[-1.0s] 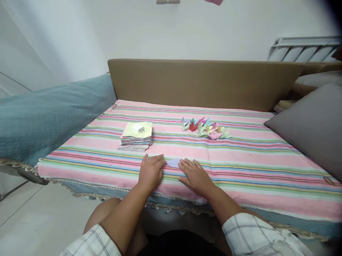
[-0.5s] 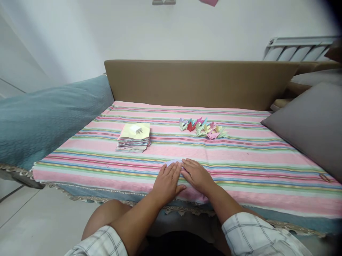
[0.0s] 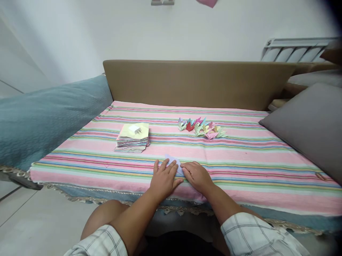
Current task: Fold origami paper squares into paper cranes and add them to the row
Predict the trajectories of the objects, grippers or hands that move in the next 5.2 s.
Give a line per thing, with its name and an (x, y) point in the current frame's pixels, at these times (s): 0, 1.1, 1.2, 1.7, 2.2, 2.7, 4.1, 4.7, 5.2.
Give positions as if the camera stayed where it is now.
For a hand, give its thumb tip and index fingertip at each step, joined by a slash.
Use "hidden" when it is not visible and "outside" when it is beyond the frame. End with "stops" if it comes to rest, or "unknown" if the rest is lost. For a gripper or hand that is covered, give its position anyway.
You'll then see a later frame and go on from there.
left hand: (182, 179)/(179, 165) (171, 170)/(177, 166) (172, 170)/(176, 166) (174, 169)/(175, 169) (173, 168)/(174, 169) (172, 167)/(174, 167) (170, 167)/(177, 167) (169, 168)/(177, 167) (170, 169)/(177, 168)
right hand: (183, 169)/(179, 168) (181, 169)/(178, 167) (180, 171)/(178, 168) (180, 170)/(179, 170) (179, 169)/(179, 170) (179, 166)/(179, 169) (186, 167)/(179, 166) (188, 170)/(180, 169) (179, 172)/(172, 165)

